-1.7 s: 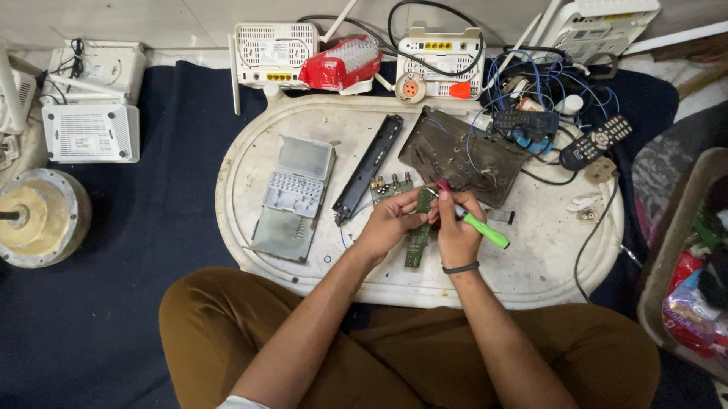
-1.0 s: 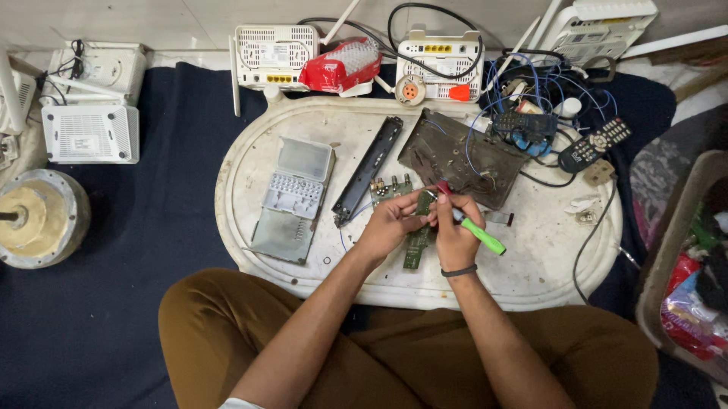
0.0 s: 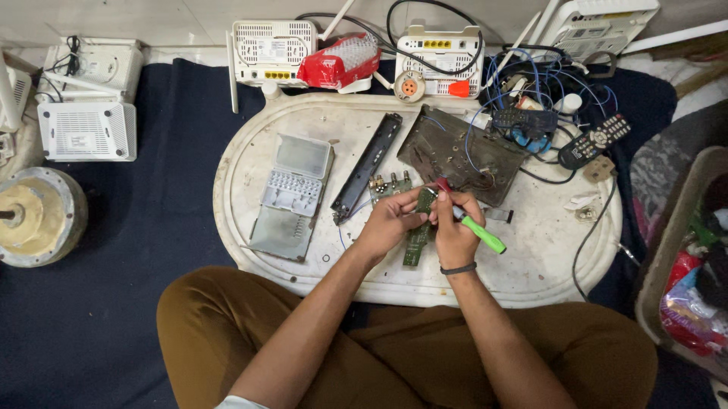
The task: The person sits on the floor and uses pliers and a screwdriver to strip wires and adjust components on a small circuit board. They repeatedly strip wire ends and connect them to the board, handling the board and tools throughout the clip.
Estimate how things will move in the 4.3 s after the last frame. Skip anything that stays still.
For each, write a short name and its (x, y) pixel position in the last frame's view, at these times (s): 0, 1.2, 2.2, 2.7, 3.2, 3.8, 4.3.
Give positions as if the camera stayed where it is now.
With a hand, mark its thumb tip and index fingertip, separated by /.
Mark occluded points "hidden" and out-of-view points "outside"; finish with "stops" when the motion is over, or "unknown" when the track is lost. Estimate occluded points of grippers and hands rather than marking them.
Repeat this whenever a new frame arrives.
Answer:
green-handled screwdriver: (470, 224) (469, 224) (414, 233) (401, 242) (409, 244) stops
narrow green and brown circuit board: (417, 229) (416, 229) (370, 197) (384, 209) (425, 196) (418, 209) (413, 197)
left hand: (425, 220)/(437, 187) (424, 221)/(434, 188) (363, 179)/(366, 156) (378, 175)/(387, 156) (359, 184)/(368, 167) (354, 204)/(359, 187) (395, 187)/(395, 185)
right hand: (442, 195)/(442, 203) (436, 197)/(435, 201) (410, 223)/(421, 216) (403, 216)/(403, 217) (421, 214)/(439, 208) (410, 227)/(433, 219) (405, 220)/(432, 204)

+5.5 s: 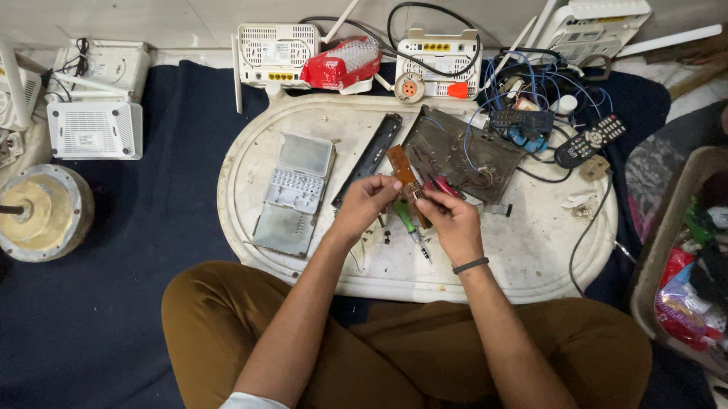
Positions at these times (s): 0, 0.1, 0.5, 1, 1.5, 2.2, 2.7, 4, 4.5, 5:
narrow green and brown circuit board: (409, 185) (409, 186) (409, 184) (396, 180) (395, 181) (417, 193) (376, 201) (377, 244) stops
square green circuit board with connectors: (396, 190) (396, 190) (396, 190) (396, 190) (396, 190) (396, 190) (396, 190) (390, 191) (411, 176) (426, 177)
left hand: (398, 186)/(404, 191) (400, 182)/(406, 186) (400, 183)/(410, 177) (382, 174)/(393, 167) (383, 172)/(394, 167) (407, 193)/(415, 183) (371, 184)/(372, 173) (376, 187)/(379, 174) (388, 175)/(387, 157) (406, 193)/(404, 166)
right hand: (421, 204)/(424, 193) (421, 204)/(423, 193) (421, 206)/(424, 193) (421, 209)/(416, 189) (422, 211)/(413, 192) (425, 208)/(423, 200) (423, 210)/(425, 201) (428, 218)/(420, 212) (430, 194)/(428, 185) (444, 189)/(438, 189)

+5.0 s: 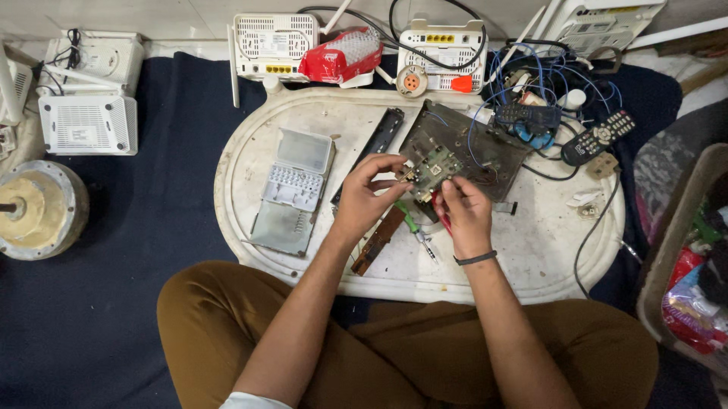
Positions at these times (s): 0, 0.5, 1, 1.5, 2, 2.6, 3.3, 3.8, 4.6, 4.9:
square green circuit board with connectors: (429, 173) (434, 178) (435, 177) (435, 178) (370, 135) (411, 180) (381, 166) (385, 201) (391, 174) (391, 181)
left hand: (407, 188)/(406, 160) (415, 200)/(412, 164) (415, 200)/(412, 170) (415, 200)/(413, 173) (345, 145)/(334, 127) (387, 170)/(388, 148) (363, 154)/(363, 137) (376, 181)/(380, 166) (386, 181)/(392, 166) (411, 178)/(412, 163)
right hand: (447, 184)/(441, 184) (451, 181)/(441, 186) (450, 181)/(441, 189) (449, 181)/(443, 193) (448, 182)/(447, 172) (439, 189)/(434, 180) (450, 180)/(448, 172) (472, 180)/(491, 158) (463, 151)/(469, 147) (445, 162)/(451, 163)

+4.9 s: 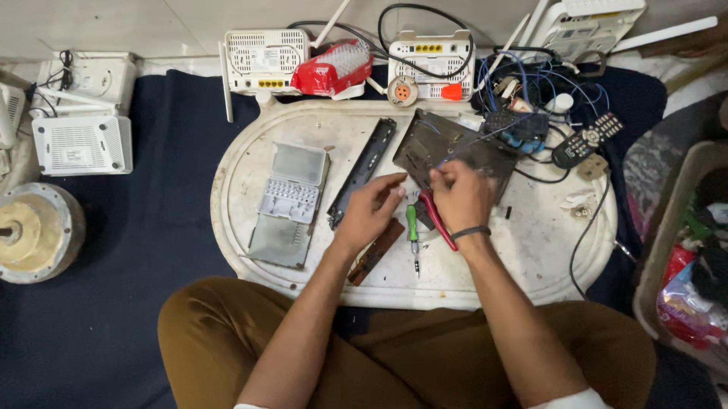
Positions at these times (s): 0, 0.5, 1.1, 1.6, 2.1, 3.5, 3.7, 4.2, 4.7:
square green circuit board with connectors: (376, 212) (375, 229) stops
red-handled pliers: (429, 199) (429, 199) (437, 201) (438, 199) (405, 219) (407, 206) (405, 208) (407, 214) (411, 213)
thin blue wire: (455, 153) (415, 195) (401, 202) (393, 188) (376, 173) (379, 179) (378, 180) (381, 182) (387, 183)
left hand: (401, 193)/(402, 178) (404, 205)/(420, 211) (396, 205)/(412, 205) (388, 190)/(404, 183) (367, 172)/(376, 174) (373, 179)/(380, 179) (371, 178)/(381, 179) (376, 180)/(382, 182) (386, 188)/(391, 184)
right hand: (434, 175)/(440, 176) (383, 238)/(380, 235) (440, 228)/(448, 220) (460, 225)/(451, 205) (448, 256)/(420, 215) (415, 248)/(413, 216) (416, 245)/(415, 208) (412, 237)/(410, 219) (404, 239)/(409, 243)

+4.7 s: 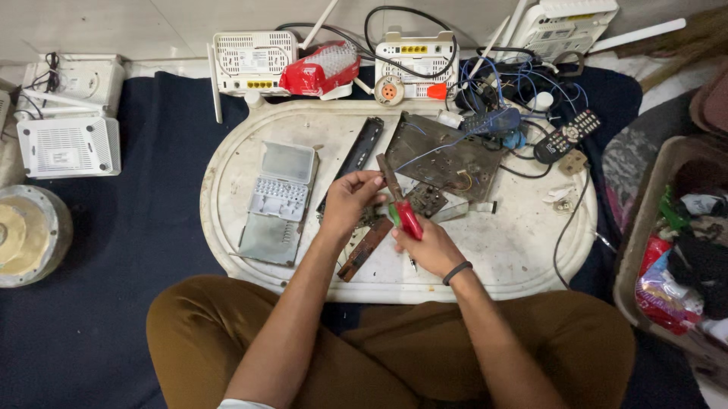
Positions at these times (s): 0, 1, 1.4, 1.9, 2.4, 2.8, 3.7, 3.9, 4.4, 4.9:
red-handled pliers: (402, 204) (403, 203) (431, 188) (433, 193) (440, 182) (443, 172) stops
thin blue wire: (379, 176) (378, 177) (370, 187) (369, 195) (362, 197) (376, 221) (398, 219) (399, 218) (395, 204) (410, 178)
left hand: (378, 181)/(382, 178) (375, 177)/(380, 180) (373, 174)/(378, 179) (373, 177)/(376, 184) (364, 178)/(369, 186) (385, 211)/(394, 217) (397, 219)/(404, 219) (403, 217)/(408, 216) (405, 205)/(408, 205) (413, 174)/(412, 169)
right hand: (396, 231)/(401, 235) (404, 222)/(409, 219) (428, 208)/(429, 208) (434, 208)/(441, 207) (452, 196)/(458, 187) (425, 211)/(426, 194) (416, 215)/(419, 208) (416, 211)/(420, 206) (407, 201)/(411, 196) (425, 178)/(427, 176)

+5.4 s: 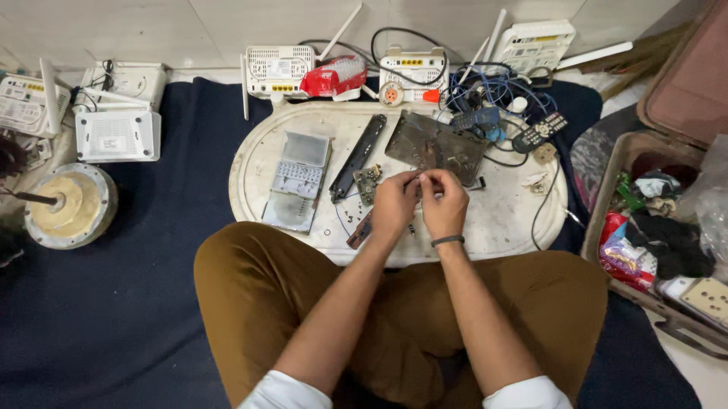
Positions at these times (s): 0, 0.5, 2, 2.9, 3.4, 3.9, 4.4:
red-handled pliers: (432, 165) (432, 165) (395, 210) (387, 200) (388, 197) (391, 193) (399, 197)
thin blue wire: (414, 182) (402, 208) (375, 196) stops
left hand: (418, 177)/(419, 171) (402, 211)/(406, 220) (377, 196)/(384, 193) (374, 192)/(381, 188) (372, 189)/(377, 182) (373, 189)/(379, 181) (382, 195)/(390, 187)
right hand: (423, 178)/(426, 177) (415, 202)/(410, 205) (423, 238)/(411, 229) (405, 240)/(408, 229) (406, 236)/(407, 222) (409, 225)/(423, 193) (420, 216)/(434, 196)

